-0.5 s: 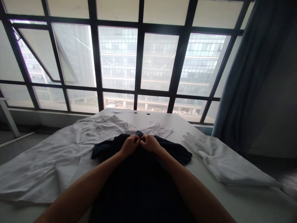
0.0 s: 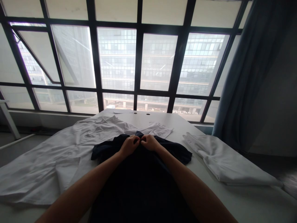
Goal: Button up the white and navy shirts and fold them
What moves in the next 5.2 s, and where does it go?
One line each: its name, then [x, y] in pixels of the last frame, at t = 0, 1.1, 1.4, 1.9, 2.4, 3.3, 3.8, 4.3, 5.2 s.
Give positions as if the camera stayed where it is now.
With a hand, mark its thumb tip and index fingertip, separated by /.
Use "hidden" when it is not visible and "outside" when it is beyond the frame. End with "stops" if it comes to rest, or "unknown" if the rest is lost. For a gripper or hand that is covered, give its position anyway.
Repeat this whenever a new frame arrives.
navy short-sleeved shirt: [140, 175] [140, 174] [141, 174] [141, 174] [141, 175] [141, 174] [141, 173] [141, 172] [140, 164]
left hand: [139, 140]/[141, 140] [140, 140]/[141, 140] [141, 140]/[141, 141] [141, 142]/[141, 142] [143, 145]/[143, 144] [142, 139]/[142, 140] [142, 140]/[141, 139] [136, 137]/[136, 136] [116, 121]/[118, 119]
right hand: [142, 142]/[140, 142] [144, 140]/[142, 140] [144, 142]/[142, 141] [144, 143]/[143, 142] [146, 145]/[145, 146] [144, 138]/[143, 140] [147, 131]/[146, 132] [149, 129]/[148, 130] [178, 122]/[178, 122]

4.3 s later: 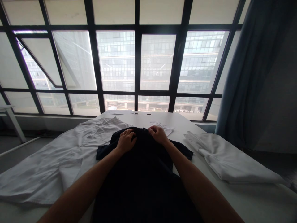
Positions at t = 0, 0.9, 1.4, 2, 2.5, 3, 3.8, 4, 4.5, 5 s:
navy short-sleeved shirt: [142, 172] [141, 164] [142, 160] [142, 160] [141, 161] [141, 164] [140, 165] stops
left hand: [136, 137]/[136, 136] [116, 122]/[118, 121] [121, 120]/[121, 117] [139, 136]/[139, 137] [138, 144]/[139, 145] [139, 142]/[140, 143] [137, 135]/[139, 136] [138, 136]/[140, 136] [142, 140]/[141, 136] [143, 142]/[141, 138]
right hand: [149, 129]/[148, 130] [178, 121]/[178, 121] [183, 119]/[185, 120] [140, 136]/[145, 135] [140, 140]/[146, 139] [145, 141]/[147, 141] [141, 140]/[148, 142] [143, 141]/[149, 142] [146, 139]/[150, 141] [147, 135]/[147, 138]

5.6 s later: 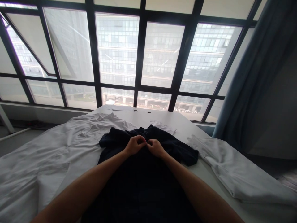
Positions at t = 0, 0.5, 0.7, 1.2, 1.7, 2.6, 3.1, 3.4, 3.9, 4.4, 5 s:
left hand: [147, 143]/[146, 142] [146, 143]/[147, 142] [145, 145]/[147, 145] [146, 144]/[148, 146] [147, 141]/[145, 145] [146, 145]/[145, 147] [138, 148]/[140, 149] [142, 140]/[143, 140] [143, 143]/[145, 142] [145, 143]/[145, 142] [146, 148]/[146, 145]

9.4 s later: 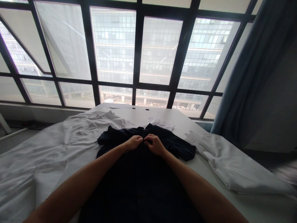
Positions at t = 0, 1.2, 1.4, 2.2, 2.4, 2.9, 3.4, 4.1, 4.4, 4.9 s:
left hand: [144, 140]/[143, 144] [146, 140]/[145, 142] [146, 140]/[145, 142] [148, 139]/[146, 139] [149, 145]/[147, 142] [142, 141]/[145, 142] [147, 143]/[146, 144] [140, 146]/[142, 144] [137, 143]/[140, 140] [141, 144]/[143, 145]
right hand: [145, 142]/[143, 142] [146, 139]/[146, 142] [147, 139]/[147, 142] [153, 139]/[150, 139] [152, 137]/[148, 137] [150, 139]/[152, 137] [151, 138]/[147, 137] [150, 147]/[147, 146] [151, 149]/[147, 150] [150, 147]/[147, 146]

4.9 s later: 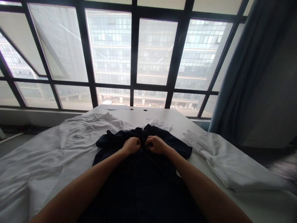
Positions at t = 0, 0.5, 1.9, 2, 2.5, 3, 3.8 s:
right hand: [148, 148]/[145, 147] [145, 144]/[142, 144] [145, 142]/[143, 143] [145, 142]/[142, 143] [146, 143]/[143, 145] [144, 139]/[143, 142] [143, 141]/[143, 141]

